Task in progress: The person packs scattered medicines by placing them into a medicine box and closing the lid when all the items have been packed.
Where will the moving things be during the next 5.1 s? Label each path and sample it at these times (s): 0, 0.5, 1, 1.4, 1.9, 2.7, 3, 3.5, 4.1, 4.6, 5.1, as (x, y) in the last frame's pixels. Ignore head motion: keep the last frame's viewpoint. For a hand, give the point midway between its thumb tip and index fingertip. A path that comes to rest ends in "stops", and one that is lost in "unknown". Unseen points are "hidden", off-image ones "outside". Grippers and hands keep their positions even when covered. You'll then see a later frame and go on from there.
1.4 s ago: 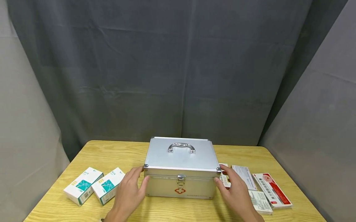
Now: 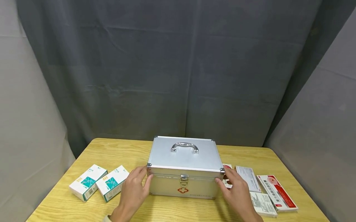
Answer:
silver first-aid case lid: (185, 156) (185, 155) (185, 155) (185, 155) (185, 153) (185, 152) (185, 151) (186, 150) (186, 147) (186, 146) (186, 144)
left hand: (157, 169) (157, 169) (157, 168) (157, 167) (157, 164) (156, 161) (156, 160) (156, 158) (155, 154) (156, 151) (156, 147)
right hand: (223, 170) (223, 171) (223, 171) (223, 171) (225, 170) (226, 168) (226, 166) (227, 164) (227, 161) (228, 158) (227, 153)

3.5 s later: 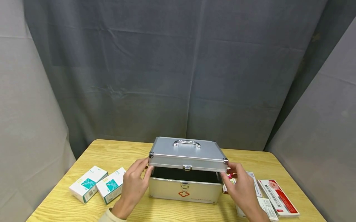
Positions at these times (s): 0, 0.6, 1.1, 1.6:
left hand: (158, 160) (157, 156) (157, 153) (158, 149)
right hand: (229, 167) (229, 164) (229, 161) (229, 156)

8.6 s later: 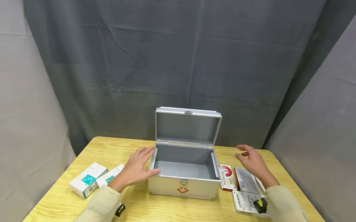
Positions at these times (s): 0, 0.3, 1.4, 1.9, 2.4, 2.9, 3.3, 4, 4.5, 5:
green and white medicine carton: (251, 203) (251, 203) (251, 203) (251, 203) (251, 202) (251, 202) (251, 202) (246, 198) (243, 193) (243, 192)
right hand: (239, 149) (241, 152) (238, 175) (243, 192) (245, 202) (245, 199) (244, 199) (244, 195) (242, 185) (245, 186)

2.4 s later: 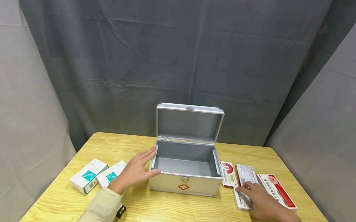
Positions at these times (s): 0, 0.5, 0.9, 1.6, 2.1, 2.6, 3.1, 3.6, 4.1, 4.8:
green and white medicine carton: (253, 200) (252, 200) (252, 200) (248, 196) (244, 191) (244, 190) (244, 189) (246, 185) (244, 167) (234, 152)
right hand: (246, 200) (246, 197) (246, 197) (245, 192) (243, 183) (246, 184) (246, 183) (250, 178) (245, 162) (237, 148)

